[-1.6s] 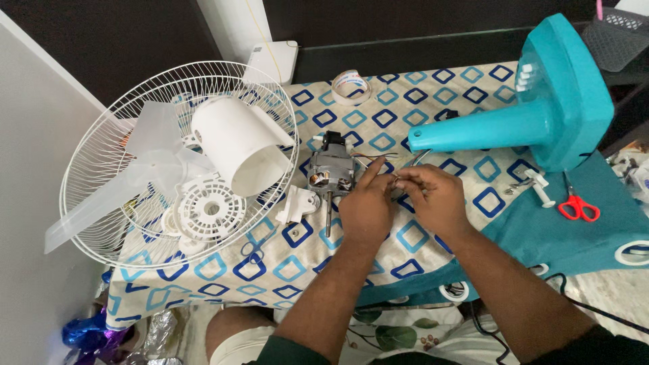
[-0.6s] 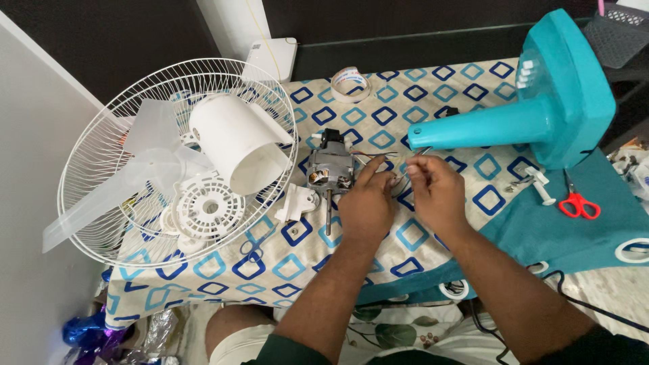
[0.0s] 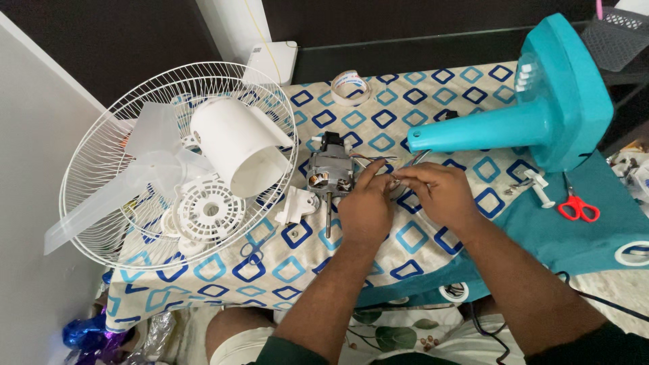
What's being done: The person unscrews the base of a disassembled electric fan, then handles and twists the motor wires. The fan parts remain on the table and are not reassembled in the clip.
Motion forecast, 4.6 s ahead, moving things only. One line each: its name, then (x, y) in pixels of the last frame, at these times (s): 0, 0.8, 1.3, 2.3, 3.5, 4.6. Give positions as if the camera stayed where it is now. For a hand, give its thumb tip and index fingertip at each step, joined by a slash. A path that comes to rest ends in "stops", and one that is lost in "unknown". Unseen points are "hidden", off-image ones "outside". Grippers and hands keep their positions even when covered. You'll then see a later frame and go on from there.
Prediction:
left hand: (387, 189)/(391, 182) (390, 186)/(391, 180) (391, 185)/(391, 181) (387, 187)/(391, 175) (397, 236)/(395, 217) (385, 202)/(387, 171)
right hand: (404, 180)/(397, 172) (394, 181)/(401, 178) (410, 161)/(407, 178) (398, 172)/(408, 182) (440, 187)/(432, 169) (430, 192)/(419, 167)

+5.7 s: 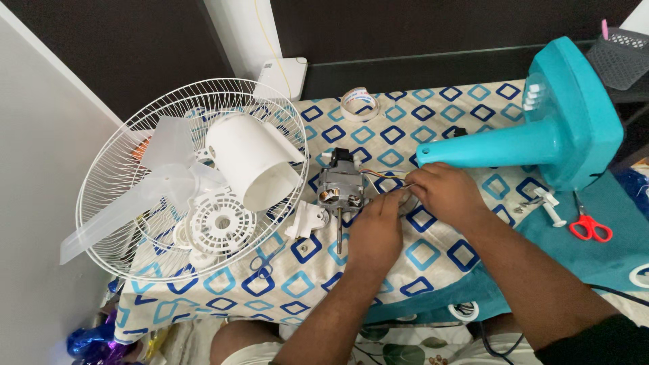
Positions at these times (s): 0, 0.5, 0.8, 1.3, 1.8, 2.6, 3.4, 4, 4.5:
left hand: (395, 216)/(400, 192) (397, 217)/(400, 196) (399, 218)/(401, 198) (402, 219)/(400, 190) (399, 205)/(403, 185) (393, 194)/(384, 183) (396, 197)/(388, 179) stops
right hand: (414, 189)/(412, 182) (415, 194)/(412, 187) (420, 187)/(417, 180) (411, 193)/(413, 187) (412, 194)/(410, 189) (403, 199)/(403, 191) (401, 200)/(404, 190) (403, 202)/(405, 182) (410, 199)/(409, 189)

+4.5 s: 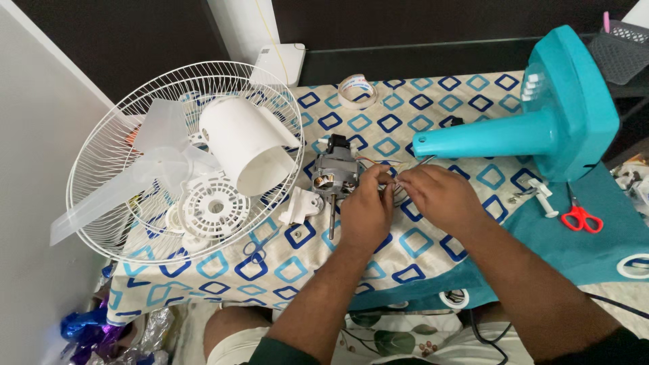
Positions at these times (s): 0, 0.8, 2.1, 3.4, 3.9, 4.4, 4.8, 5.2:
right hand: (404, 187)/(403, 178) (402, 185)/(405, 181) (404, 168)/(409, 186) (405, 188)/(403, 177) (409, 183)/(406, 192) (402, 190)/(404, 183) (397, 184)/(405, 183) (408, 171)/(407, 177)

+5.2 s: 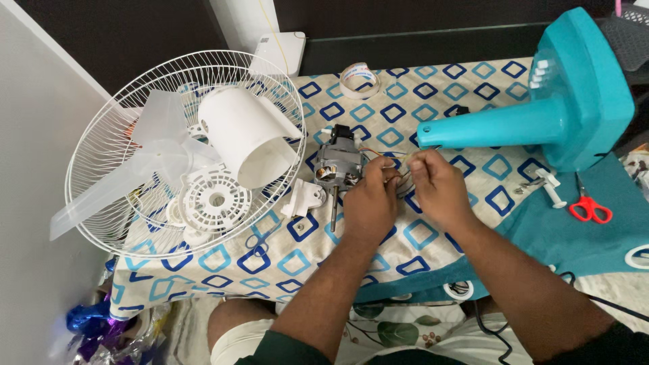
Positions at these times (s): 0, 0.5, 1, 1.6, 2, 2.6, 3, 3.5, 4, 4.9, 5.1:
left hand: (396, 178)/(385, 162) (397, 179)/(386, 162) (397, 180)/(385, 161) (397, 178)/(386, 161) (397, 179)/(386, 160) (396, 180)/(386, 160) (396, 177)/(387, 156) (373, 176)/(369, 158) (388, 221)/(390, 210) (391, 229)/(392, 202) (390, 224)/(394, 206)
right hand: (412, 163)/(411, 169) (402, 172)/(408, 171) (421, 155)/(416, 170) (396, 166)/(403, 171) (415, 147)/(413, 169) (396, 166)/(403, 169) (428, 149)/(424, 172) (416, 193)/(420, 180) (413, 209)/(413, 198) (411, 210)/(415, 206) (413, 211)/(415, 205)

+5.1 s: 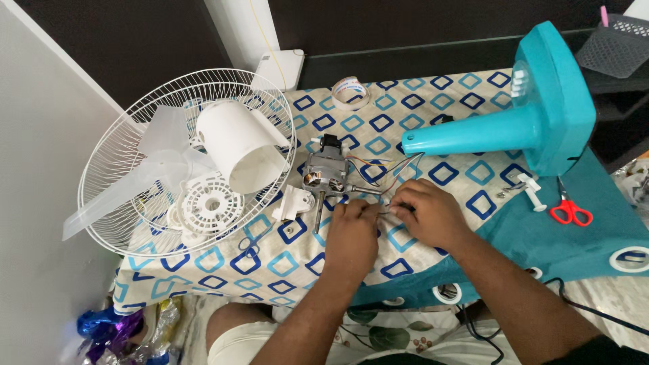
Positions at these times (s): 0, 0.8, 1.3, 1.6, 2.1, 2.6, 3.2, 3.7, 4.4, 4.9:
red and yellow motor wires: hidden hidden (381, 158) (386, 159) (386, 146) (387, 143) (385, 152) (385, 157) stops
left hand: (373, 224)/(377, 207) (382, 205)/(379, 202) (369, 148)/(381, 142) (379, 157)/(380, 156) (384, 143)/(381, 141) (390, 148)/(383, 147) (386, 146)/(379, 141) (383, 152)/(382, 148) stops
right hand: (395, 212)/(397, 206) (403, 199)/(405, 192) (424, 178)/(430, 168) (423, 174)/(429, 174) (417, 181)/(420, 180) (421, 168)/(420, 163) (396, 158)/(397, 151) (390, 158)/(391, 155) (389, 161)/(389, 158) (387, 162)/(388, 160)

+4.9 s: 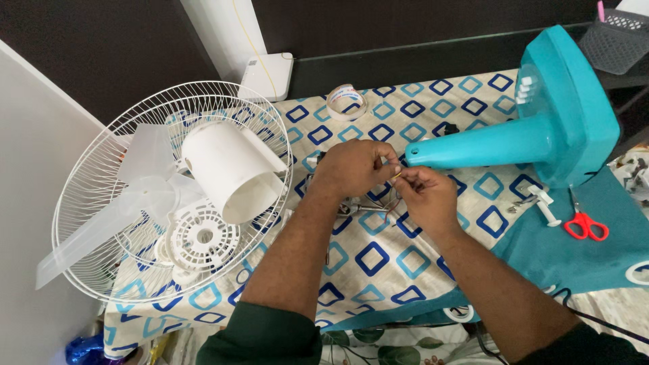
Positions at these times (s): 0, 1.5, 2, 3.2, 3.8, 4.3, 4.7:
right hand: (394, 180)/(395, 178) (407, 170)/(411, 177) (404, 177)/(406, 166) (406, 172)/(410, 162) (408, 170)/(406, 181) (407, 169)/(411, 165) (402, 167)/(405, 170)

